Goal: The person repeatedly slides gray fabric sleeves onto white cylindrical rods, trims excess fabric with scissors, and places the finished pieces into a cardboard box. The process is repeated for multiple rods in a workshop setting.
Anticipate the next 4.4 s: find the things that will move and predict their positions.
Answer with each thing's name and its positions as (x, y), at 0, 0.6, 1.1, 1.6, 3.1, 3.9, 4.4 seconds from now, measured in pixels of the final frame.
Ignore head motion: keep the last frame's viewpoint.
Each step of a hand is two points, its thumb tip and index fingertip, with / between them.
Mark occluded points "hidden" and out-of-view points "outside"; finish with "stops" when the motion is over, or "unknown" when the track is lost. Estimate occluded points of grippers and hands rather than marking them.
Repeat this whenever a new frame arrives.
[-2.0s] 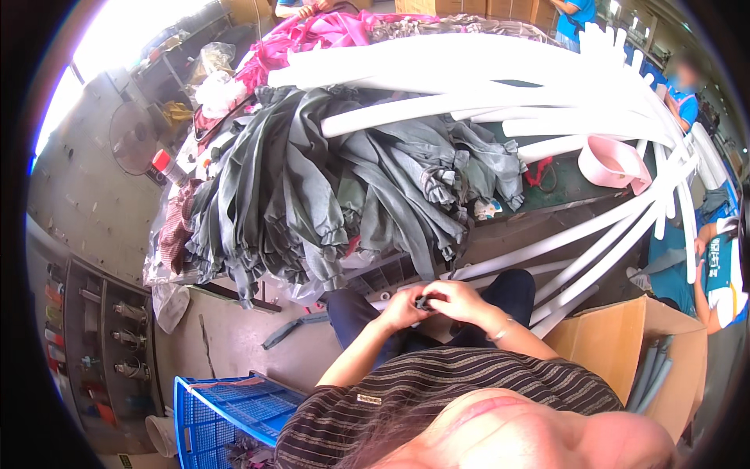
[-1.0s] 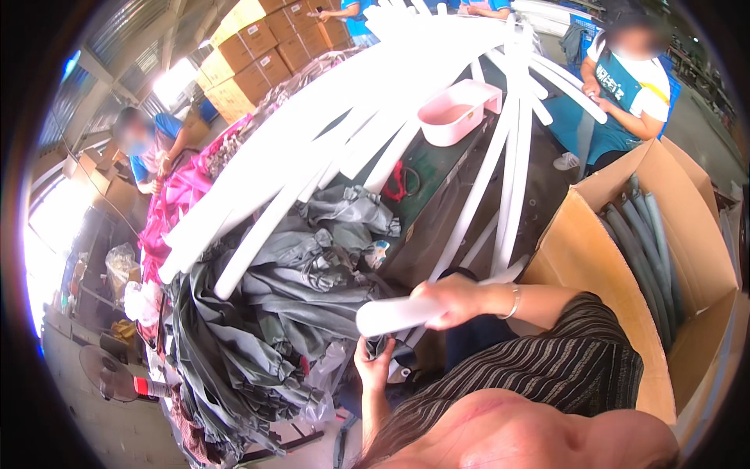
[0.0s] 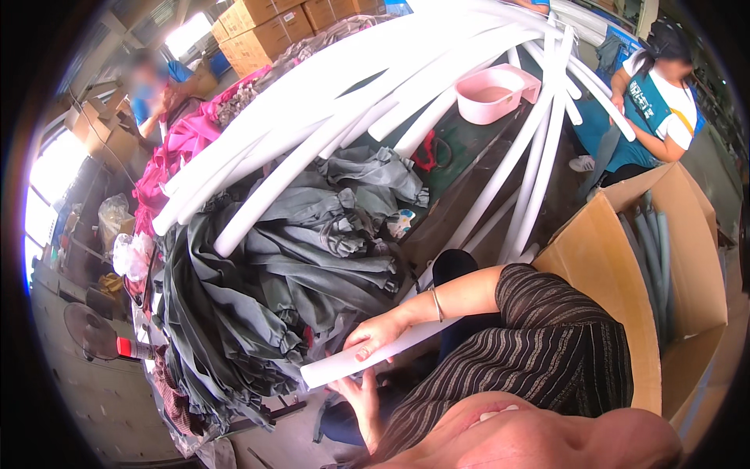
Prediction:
gray fabric sleeve: hidden hidden hidden (400, 402) hidden (343, 337) (344, 342)
white foam rod: (422, 331) (414, 338) (430, 321) (412, 327) (471, 295) (480, 292) (480, 293)
left hand: (366, 365)/(334, 355) (365, 364)/(361, 360) (348, 375)/(343, 373) (348, 362)/(346, 361) (337, 361)/(334, 360) (349, 342)/(341, 342) (348, 349)/(342, 350)
right hand: (357, 362)/(346, 358) (356, 366)/(352, 355) (354, 375)/(351, 368) (370, 349)/(358, 334) (358, 357)/(350, 342) (350, 333)/(354, 325) (344, 339)/(342, 328)

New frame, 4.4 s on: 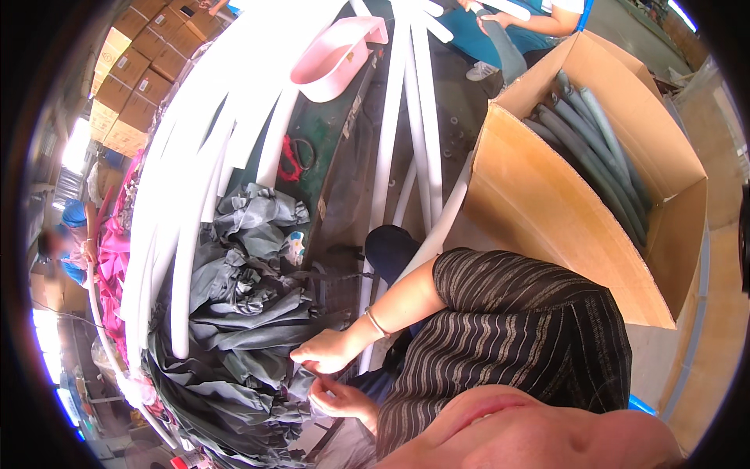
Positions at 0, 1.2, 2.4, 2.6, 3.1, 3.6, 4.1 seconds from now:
gray fabric sleeve: (314, 373) (281, 403) (244, 420) (245, 426) (251, 431) (275, 442) (256, 444)
white foam rod: (408, 272) (394, 297) (376, 336) (376, 344) (369, 361) (368, 368) (363, 353)
left hand: (320, 377)/(316, 380) (274, 407)/(275, 400) (253, 431)/(220, 396) (267, 416)/(243, 390) (258, 437)/(229, 410) (260, 465)/(230, 435) outside/(217, 443)
right hand: (313, 370)/(307, 361) (350, 376)/(338, 356) (337, 396)/(323, 376) (322, 399)/(310, 378) (315, 413)/(302, 392) (320, 427)/(305, 405) (341, 405)/(325, 382)

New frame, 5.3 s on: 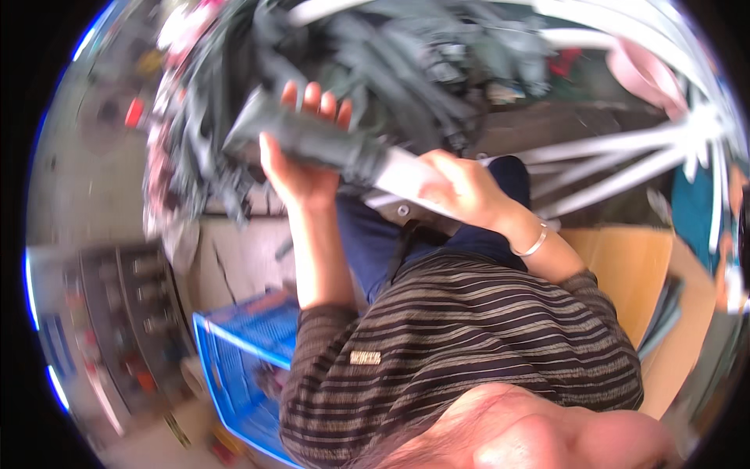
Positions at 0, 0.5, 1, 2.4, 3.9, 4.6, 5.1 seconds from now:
gray fabric sleeve: (307, 137) (305, 127) (308, 140) (311, 111) (328, 174) (320, 156) (304, 150)
white foam rod: (416, 182) (416, 183) (415, 192) (445, 170) (463, 196) (453, 191) (453, 192)
left hand: (273, 134)/(297, 91) (346, 129)/(349, 111) (300, 105)/(288, 94) (340, 114)/(340, 76) (215, 141)/(225, 142) (238, 117)/(242, 100) (214, 112)/(220, 118)
right hand: (411, 196)/(415, 171) (415, 186)/(419, 164) (359, 189)/(358, 139) (397, 185)/(397, 152) (408, 212)/(406, 180) (377, 203)/(369, 152) (373, 206)/(367, 164)

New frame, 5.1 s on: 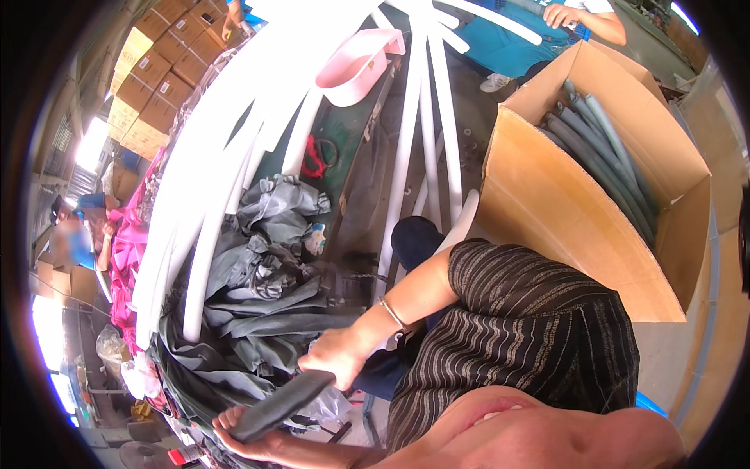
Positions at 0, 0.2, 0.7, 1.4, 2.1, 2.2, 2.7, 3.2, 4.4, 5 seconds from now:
gray fabric sleeve: (279, 407) (289, 390) (264, 362) (302, 350) (312, 348) (313, 347) (319, 350) (336, 339) (354, 340) (369, 325)
white foam rod: (373, 328) (352, 339) (325, 321) (340, 298) (350, 290) (349, 292) (352, 291) (369, 280) (394, 279) (389, 289)
left hand: (219, 431)/(225, 431) (242, 387)/(236, 384) (252, 397)/(230, 411) (272, 391)/(270, 391) (287, 397)/(280, 381) (284, 396)/(281, 377) (281, 410)/(286, 367) (319, 389)/(320, 385) (341, 375)/(330, 368) (358, 368)/(343, 365)
right hand: (345, 391)/(315, 376) (343, 367)/(315, 350) (316, 340)/(276, 331) (333, 324)/(293, 325) (342, 319)/(303, 322) (340, 318)/(303, 320) (344, 319)/(310, 324) (362, 309)/(329, 313) (369, 349)/(323, 338) (367, 353)/(343, 344)

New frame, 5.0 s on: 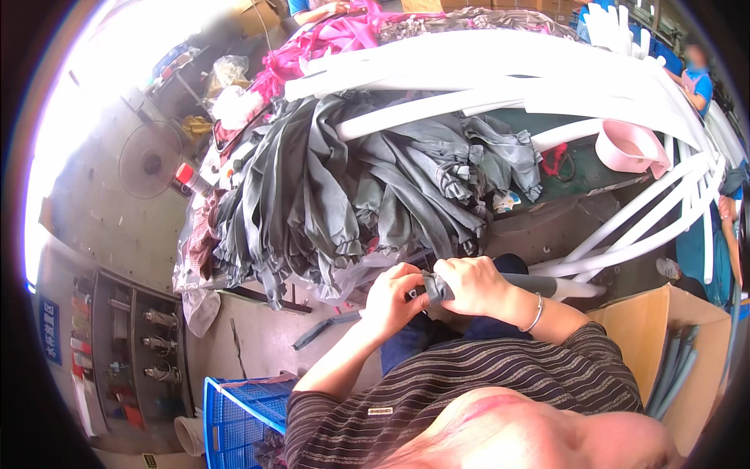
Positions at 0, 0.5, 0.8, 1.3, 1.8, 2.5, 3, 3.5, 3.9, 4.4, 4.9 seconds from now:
gray fabric sleeve: (475, 286) (441, 289) (443, 279) (445, 302) (478, 303) (471, 323) (457, 250) (442, 252) (442, 251) (431, 251) (412, 285)
white foam rod: (516, 285) (482, 287) (478, 282) (476, 301) (527, 300) (508, 320) (523, 266) (478, 271) (476, 279) (470, 286) (493, 297)
left hand: (427, 297)/(423, 283) (428, 296)/(432, 291) (434, 282)/(425, 281) (428, 312)/(424, 300) (431, 307)/(417, 326) (447, 342)/(414, 344) (364, 229)/(374, 228) (431, 231)/(420, 218) (453, 238)/(442, 212) (435, 235)/(420, 220) (330, 250)/(325, 261)
right hand: (443, 298)/(443, 273) (431, 302)/(424, 274) (443, 305)/(436, 284) (450, 322)/(440, 296) (503, 329)/(494, 306) (482, 346)/(466, 317) (505, 283)/(506, 259) (461, 281)/(462, 258) (441, 280)/(436, 228) (425, 281)/(421, 256) (449, 315)/(448, 289)

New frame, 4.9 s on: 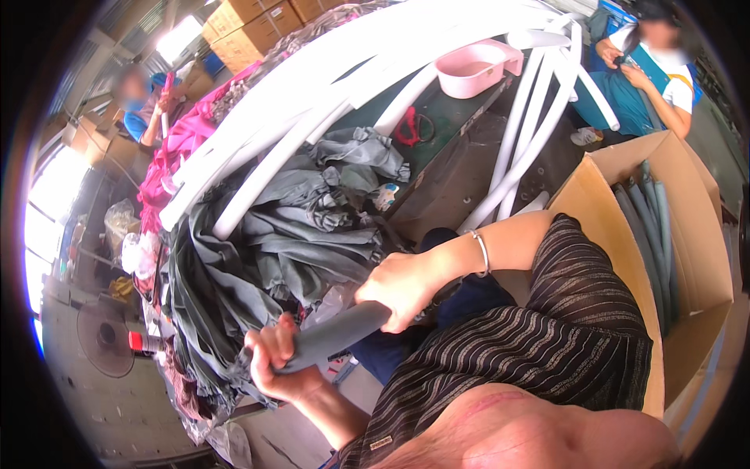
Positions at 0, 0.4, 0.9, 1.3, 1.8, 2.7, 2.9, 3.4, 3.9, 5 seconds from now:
gray fabric sleeve: (340, 331) (347, 327) (272, 369) (267, 379) (247, 300) (247, 301) (243, 292) (227, 288) (254, 342) (346, 379)
white foam rod: (416, 293) (423, 276) (364, 308) (360, 302) (335, 274) (310, 285) (319, 290) (292, 272) (309, 279) (396, 288)
left hand: (256, 348)/(261, 357) (195, 404)/(208, 413) (230, 380)/(233, 380) (195, 422)/(204, 420) (355, 265)/(341, 245) (326, 287)/(320, 265) (324, 289)/(320, 271) (264, 281)/(255, 263) (329, 282)/(311, 275) (391, 326)/(361, 276)
right hand: (392, 331)/(378, 309) (469, 269)/(457, 254) (390, 317)/(374, 292) (441, 252)/(430, 235) (384, 276)/(375, 247) (374, 270)/(361, 252) (371, 293)/(358, 267) (409, 280)/(420, 273) (346, 264)/(300, 239) (398, 276)/(397, 270)

